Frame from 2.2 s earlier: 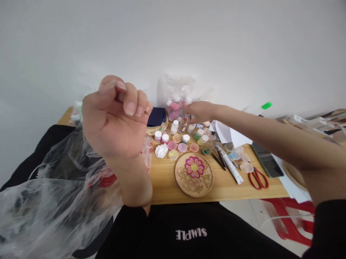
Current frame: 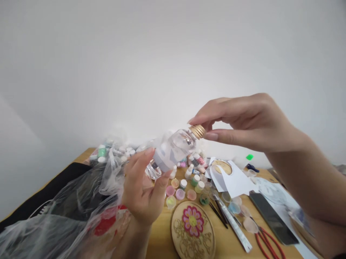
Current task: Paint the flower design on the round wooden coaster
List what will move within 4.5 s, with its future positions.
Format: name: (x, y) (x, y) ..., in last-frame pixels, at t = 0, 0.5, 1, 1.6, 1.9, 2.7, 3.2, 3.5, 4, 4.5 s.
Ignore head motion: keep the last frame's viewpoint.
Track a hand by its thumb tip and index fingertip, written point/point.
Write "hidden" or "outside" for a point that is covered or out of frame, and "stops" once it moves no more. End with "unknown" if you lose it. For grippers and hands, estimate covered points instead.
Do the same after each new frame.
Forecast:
clear bottle with gold cap: (174, 151) (174, 151) (178, 147) (169, 138) (167, 140) (187, 166) (180, 171) stops
left hand: (168, 168)/(150, 155) (169, 168)/(151, 151) (166, 164)/(184, 162) (172, 152)/(161, 141) (164, 150)/(155, 141) (171, 150)/(169, 147) (174, 150)/(175, 149) (178, 150)/(176, 145) (180, 149)/(177, 145) (191, 160)/(190, 153)
right hand: (205, 137)/(189, 130) (203, 138)/(190, 130) (172, 117)/(185, 124) (183, 125)/(172, 122) (185, 127)/(172, 124) (188, 158)/(185, 160) (180, 164)/(180, 167) (181, 165)/(181, 167) (207, 185)/(204, 188) (213, 190)/(206, 193)

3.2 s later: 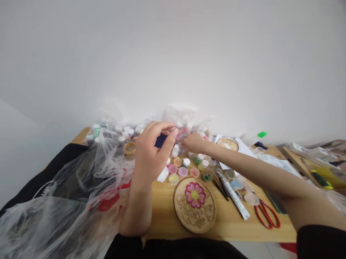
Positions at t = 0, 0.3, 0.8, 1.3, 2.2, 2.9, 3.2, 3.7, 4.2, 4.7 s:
small jar of green pigment: (186, 165) (186, 165) (186, 165) (186, 165) (186, 165) (186, 165) (186, 165) (187, 164) (187, 164) (196, 174)
white jar lid: (187, 162) (187, 162) (187, 162) (187, 162) (187, 162) (187, 162) (187, 162) (187, 160) (191, 158) (203, 168)
left hand: (174, 131)/(175, 129) (180, 130)/(178, 124) (183, 128)/(179, 123) (196, 140)/(194, 132) (179, 223)/(177, 200) (187, 224)/(187, 197) (187, 224)/(187, 198) (188, 183)/(188, 177) (187, 169)/(185, 158) (201, 176)/(200, 168)
right hand: (183, 144)/(183, 146) (184, 144)/(184, 146) (212, 166)/(208, 168) (218, 170)/(210, 172) (229, 189)/(225, 190) (229, 214)/(226, 218) (226, 209)/(226, 217) (185, 162)/(186, 157) (193, 160)/(192, 159) (200, 172)/(201, 168)

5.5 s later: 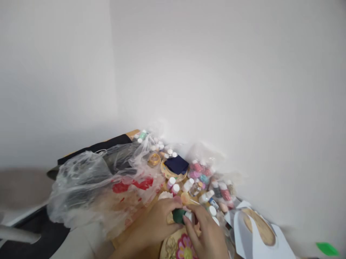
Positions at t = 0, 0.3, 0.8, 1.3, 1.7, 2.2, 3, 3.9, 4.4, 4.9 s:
small jar of green pigment: (178, 216) (168, 207) (165, 214) (164, 227) (165, 223) (168, 217) (166, 205) (164, 204) (163, 199) (158, 197)
white jar lid: (188, 217) (177, 211) (175, 217) (176, 219) (189, 210) (202, 208) (199, 207) (193, 209) stops
left hand: (183, 227)/(187, 213) (168, 218)/(177, 204) (167, 223)/(170, 211) (163, 238)/(163, 237) (165, 237)/(168, 230) (170, 231)/(172, 219) (172, 220)/(168, 208) (171, 217)/(168, 205) (170, 213)/(164, 202) (167, 212)/(158, 198)
right hand: (186, 218)/(184, 211) (173, 214)/(171, 200) (171, 219)/(167, 210) (176, 228)/(169, 217) (187, 216)/(189, 204) (200, 215)/(199, 201) (200, 211)/(195, 202) (202, 209)/(201, 202) (245, 212)/(242, 209) unknown

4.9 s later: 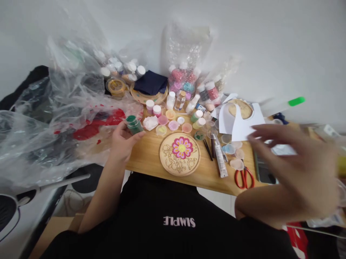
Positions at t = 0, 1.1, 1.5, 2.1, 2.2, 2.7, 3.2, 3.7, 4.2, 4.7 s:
small jar of green pigment: (134, 125) (137, 125) (146, 131) (149, 144) (146, 142) (126, 138) (128, 138) (133, 135) (131, 137) (137, 133)
small clear cup with green paint: (199, 136) (199, 135) (187, 136) (165, 136) (163, 135) (146, 133) (146, 133) (146, 136) (147, 136) (148, 134)
left hand: (148, 133)/(135, 126) (149, 133)/(138, 128) (154, 143)/(149, 133) (153, 158)/(151, 139) (149, 156)/(149, 138) (134, 148)/(130, 127) (135, 147)/(133, 129) (137, 145)/(136, 128) (142, 147)/(134, 130) (145, 141)/(140, 128)

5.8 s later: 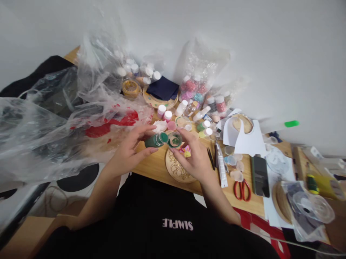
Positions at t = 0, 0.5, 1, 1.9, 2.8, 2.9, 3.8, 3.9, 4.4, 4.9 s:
left hand: (155, 149)/(157, 129) (156, 147)/(160, 135) (155, 148)/(161, 128) (156, 148)/(162, 132) (157, 147)/(161, 130) (157, 147)/(161, 132) (158, 148)/(166, 132) stops
right hand: (173, 148)/(175, 128) (173, 148)/(175, 127) (173, 148)/(178, 127) (173, 149)/(179, 126) (174, 149)/(180, 126) (174, 149)/(179, 127) (175, 149)/(182, 127) (175, 149)/(183, 126) (175, 150)/(182, 128) (174, 150)/(181, 128)

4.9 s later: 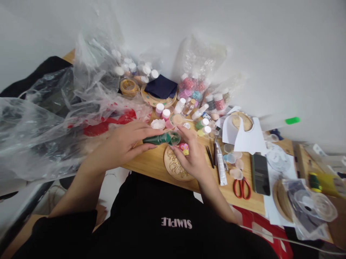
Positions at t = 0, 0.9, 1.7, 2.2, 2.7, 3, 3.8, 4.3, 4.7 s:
small jar of green pigment: (157, 140) (156, 139) (158, 141) (158, 141) (158, 141) (159, 146) (146, 143) (142, 145) (141, 152)
small clear cup with green paint: (174, 138) (175, 138) (175, 138) (176, 138) (176, 139) (175, 141) (160, 140) (157, 143) (155, 145)
left hand: (155, 146)/(165, 128) (156, 147)/(164, 126) (156, 148)/(165, 129) (156, 147)/(167, 129) (158, 148)/(167, 130) (161, 154)/(163, 139) (147, 146)/(152, 139) (145, 149)/(147, 140) (143, 156)/(147, 149)
right hand: (172, 147)/(177, 125) (172, 147)/(177, 126) (173, 148)/(177, 127) (173, 149)/(180, 126) (174, 148)/(183, 125) (174, 150)/(183, 127) (161, 147)/(158, 132) (157, 148)/(154, 137) (157, 150)/(152, 138)

